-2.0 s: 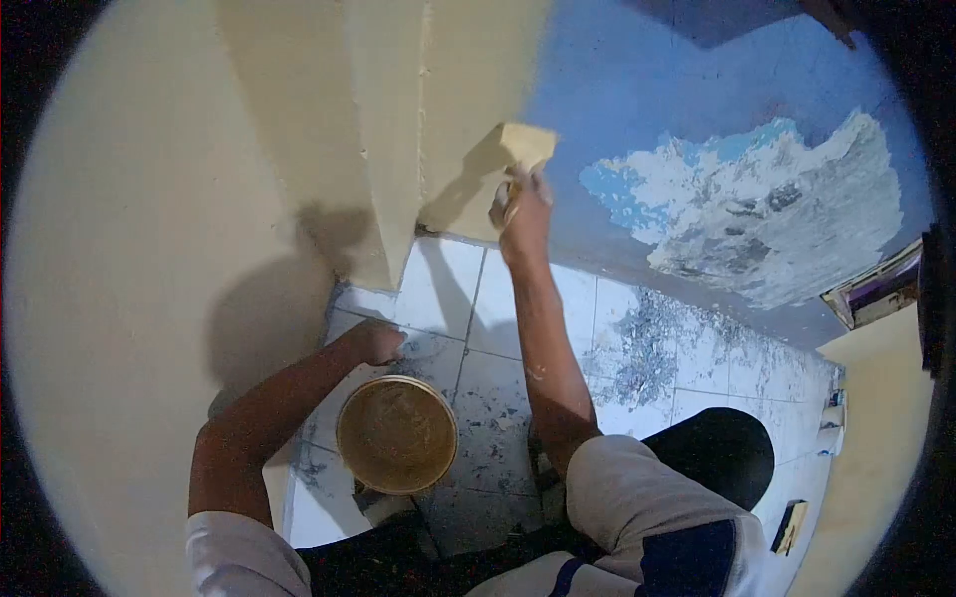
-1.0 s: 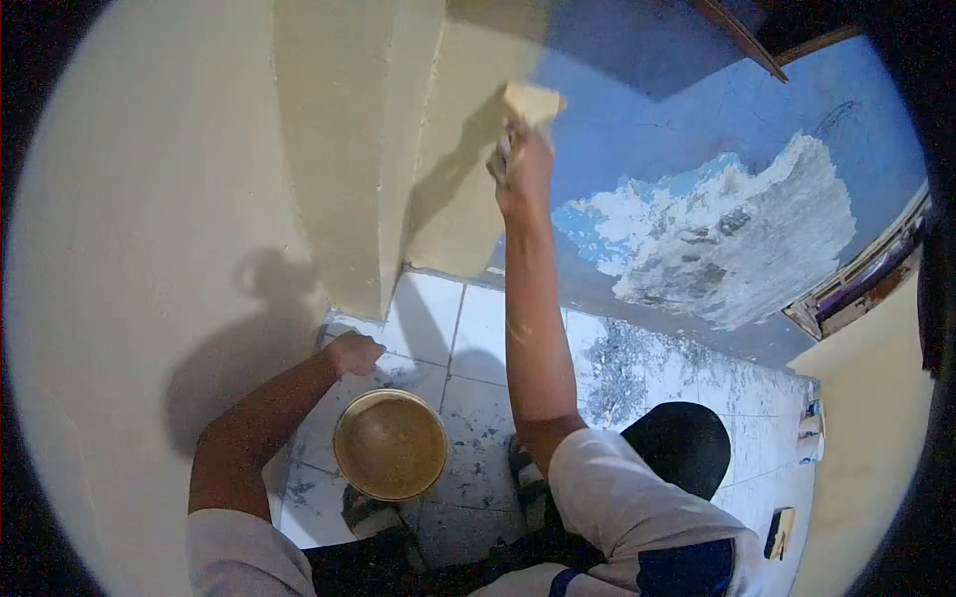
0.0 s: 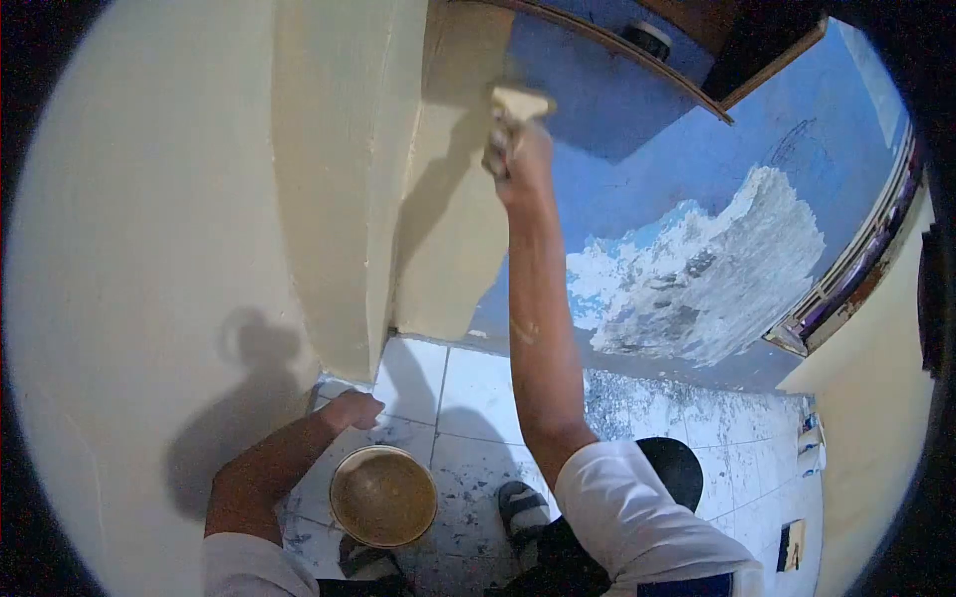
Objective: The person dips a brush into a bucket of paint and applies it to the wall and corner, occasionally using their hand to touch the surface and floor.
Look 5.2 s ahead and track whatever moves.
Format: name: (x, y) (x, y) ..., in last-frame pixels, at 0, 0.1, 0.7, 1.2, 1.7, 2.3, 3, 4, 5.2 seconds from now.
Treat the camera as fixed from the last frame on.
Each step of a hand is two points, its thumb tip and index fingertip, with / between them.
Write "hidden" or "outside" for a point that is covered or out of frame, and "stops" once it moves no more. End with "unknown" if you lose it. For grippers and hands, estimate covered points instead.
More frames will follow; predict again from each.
wide paintbrush with red-tipped handle: (517, 109) (521, 74) (455, 301) (500, 67) (470, 220) (528, 40) (469, 58) (534, 54) (525, 70)
right hand: (509, 114)/(495, 117) (510, 79)/(498, 86) (445, 306)/(436, 294) (485, 72)/(480, 66) (458, 222)/(449, 221) (517, 48)/(516, 41) (475, 73)/(478, 74) (555, 70)/(556, 64) (531, 98)/(527, 102)

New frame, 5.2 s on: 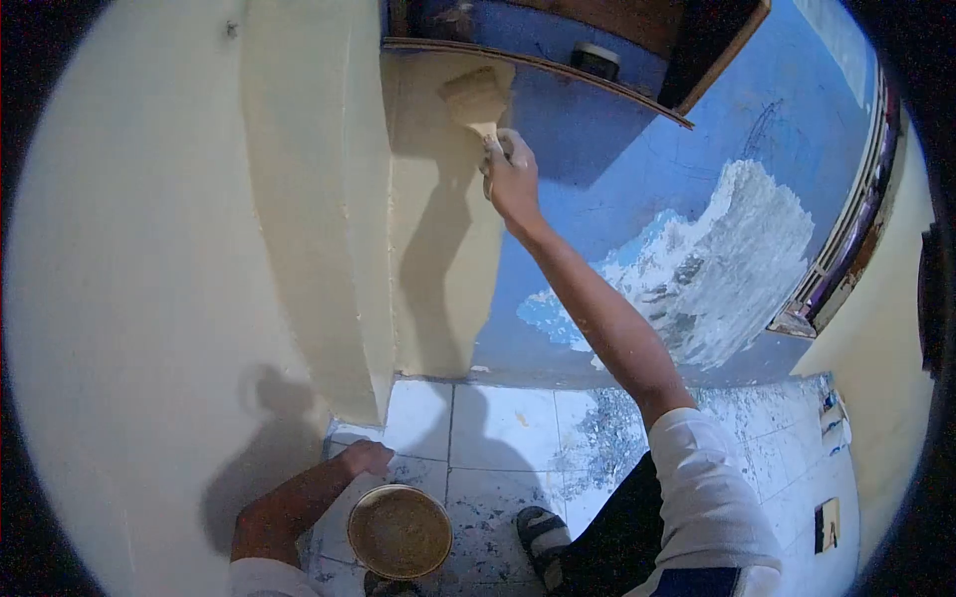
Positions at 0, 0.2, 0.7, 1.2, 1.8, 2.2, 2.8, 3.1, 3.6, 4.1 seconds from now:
wide paintbrush with red-tipped handle: (481, 113) (479, 131) (446, 119) (426, 94) (457, 168) (421, 116) (409, 373) (402, 371) (412, 449) (394, 537)
left hand: (385, 471)/(380, 462) (388, 471)/(384, 465) (381, 472)/(375, 463) (385, 473)/(381, 465) (378, 474)/(375, 466) (388, 476)/(383, 469) (376, 484)/(374, 475) (381, 481)/(377, 471) (361, 472)/(361, 466) (365, 477)/(360, 468)
right hand: (490, 141)/(487, 145) (480, 157)/(480, 159) (443, 145)/(446, 149) (418, 115)/(421, 118) (443, 201)/(453, 200) (417, 148)/(426, 142) (408, 381)/(400, 383) (409, 385)/(402, 392) (435, 432)/(427, 425) (387, 535)/(385, 518)

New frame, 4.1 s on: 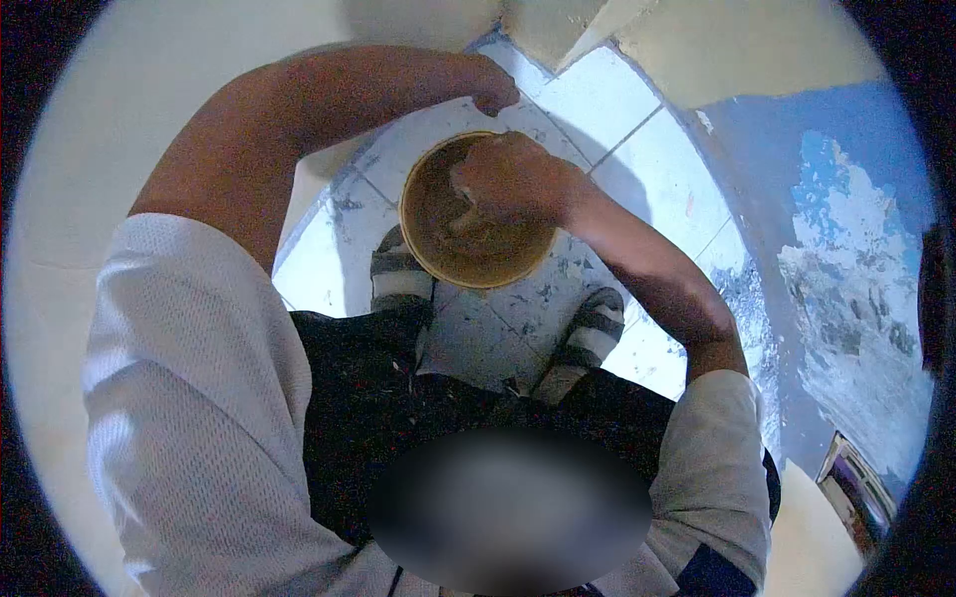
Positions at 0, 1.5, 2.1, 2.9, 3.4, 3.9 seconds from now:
wide paintbrush with red-tipped handle: (468, 218) (531, 194) (764, 142) (686, 145) (677, 141) (683, 134)
left hand: (486, 115)/(488, 101) (487, 111)/(490, 106) (502, 113)/(501, 107) (507, 126)/(505, 110) stops
right hand: (461, 210)/(477, 184) (592, 178)/(583, 164) (770, 187)/(755, 158) (676, 160)/(664, 158) (667, 149)/(656, 148) (674, 143)/(663, 142)

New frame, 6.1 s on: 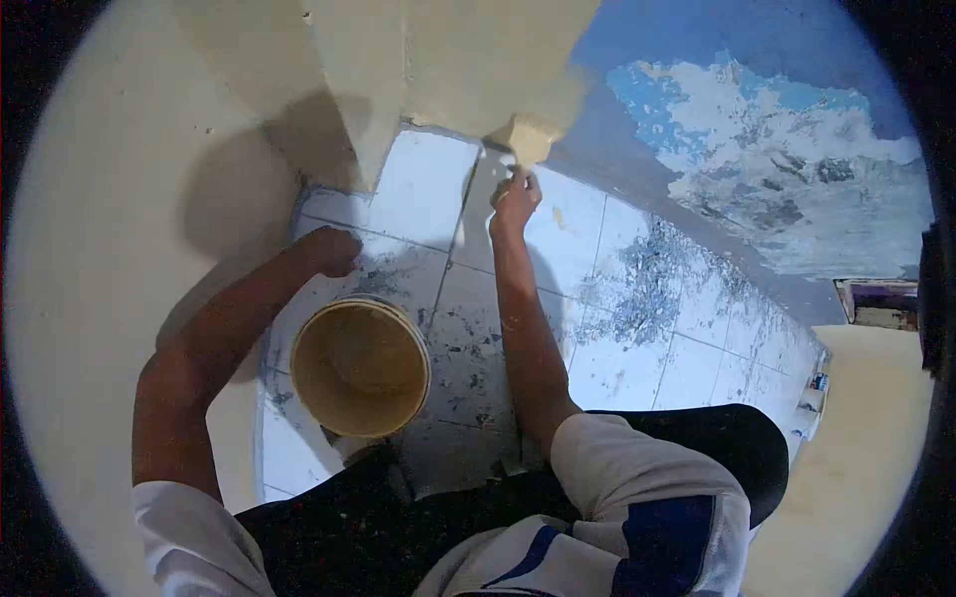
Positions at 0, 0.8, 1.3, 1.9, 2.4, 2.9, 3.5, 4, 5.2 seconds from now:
wide paintbrush with red-tipped handle: (527, 151) (682, 2) (520, 161) outside (533, 154) (518, 182) (554, 119) (575, 101) (515, 167)
left hand: (353, 267)/(342, 255) (368, 262)/(362, 248) (353, 269)/(349, 255) (360, 265)/(356, 249) (355, 269)/(350, 254) (366, 273)/(357, 256) (357, 271)/(353, 256) (358, 265)/(354, 252) (356, 276)/(351, 261)
right hand: (520, 165)/(510, 171) (655, 31)/(646, 32) (511, 169)/(501, 174) outside (524, 164)/(513, 169) (518, 191)/(505, 188) (553, 135)/(548, 135) (567, 121)/(553, 118) (511, 172)/(502, 172)

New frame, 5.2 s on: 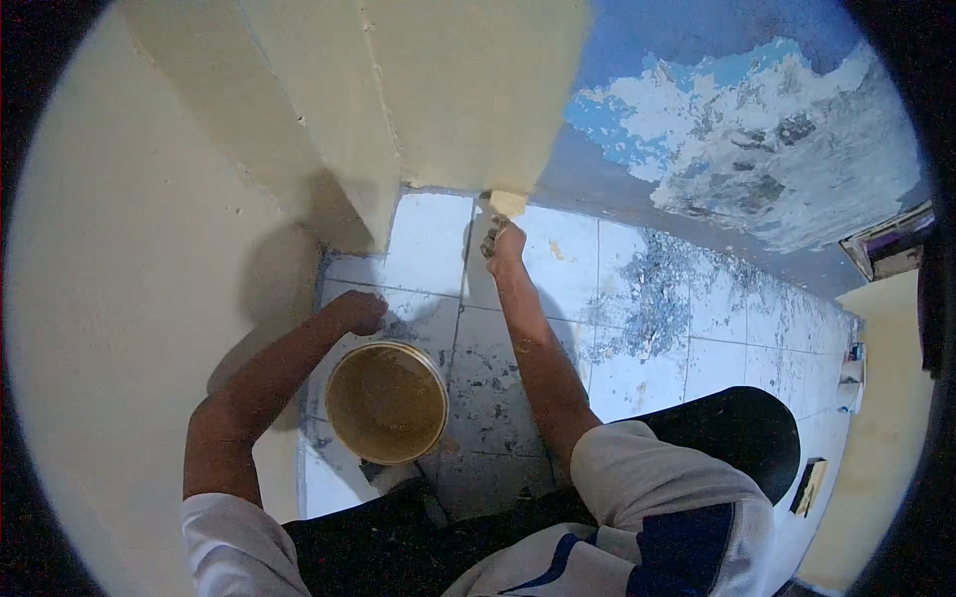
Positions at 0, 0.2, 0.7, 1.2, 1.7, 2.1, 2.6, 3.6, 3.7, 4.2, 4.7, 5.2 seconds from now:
wide paintbrush with red-tipped handle: (503, 210) (516, 196) (502, 223) (506, 178) (391, 325) (361, 402) (353, 398) (375, 421) (380, 422) (365, 387) (414, 213) outside
left hand: (378, 327)/(373, 314) (372, 326)/(366, 317) (381, 330)/(371, 319) (374, 328)/(366, 320) (357, 303)/(361, 295) (370, 319)/(363, 306) (360, 321)/(358, 315) (358, 326)/(353, 318) (359, 325)/(353, 315) (355, 297)/(353, 292) (366, 301)/(363, 295) (371, 318)/(365, 313)
right hand: (501, 216)/(493, 217) (510, 208)/(503, 211) (501, 231)/(492, 230) (496, 203)/(496, 194) (418, 313)/(419, 304) (361, 393)/(360, 386) (350, 396)/(351, 386) (371, 417)/(366, 408) (377, 419)/(373, 409) (378, 367)/(371, 357) (452, 193)/(446, 200) outside

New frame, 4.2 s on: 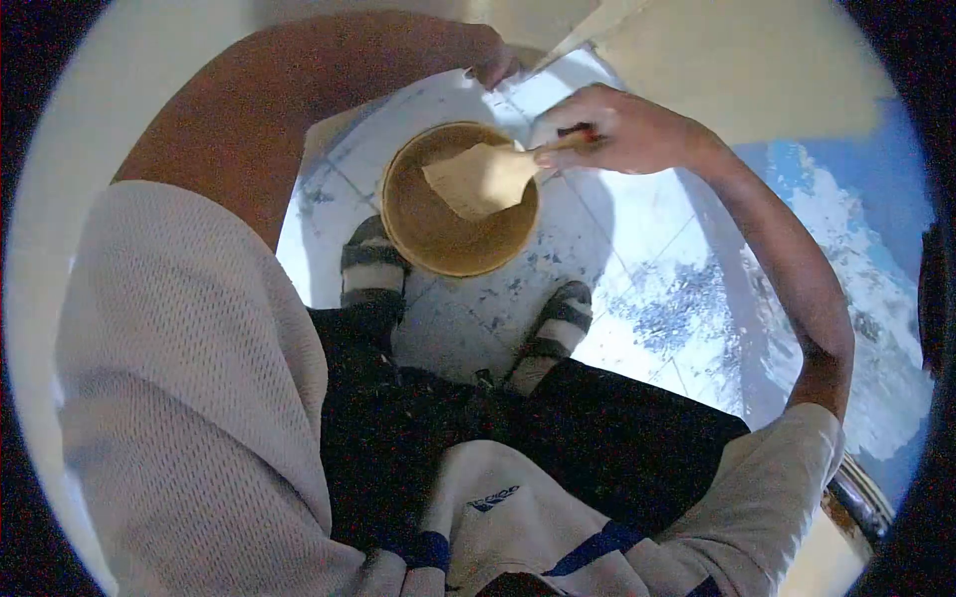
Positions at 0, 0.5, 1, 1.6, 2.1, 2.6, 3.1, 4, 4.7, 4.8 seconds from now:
wide paintbrush with red-tipped handle: (505, 172) (723, 100) hidden hidden hidden hidden hidden hidden hidden hidden
left hand: (481, 86)/(481, 80) (476, 99)/(474, 92) (462, 117)/(457, 108) (483, 112)/(476, 97) unknown
right hand: (549, 165)/(538, 149) (763, 128)/(743, 120) unknown

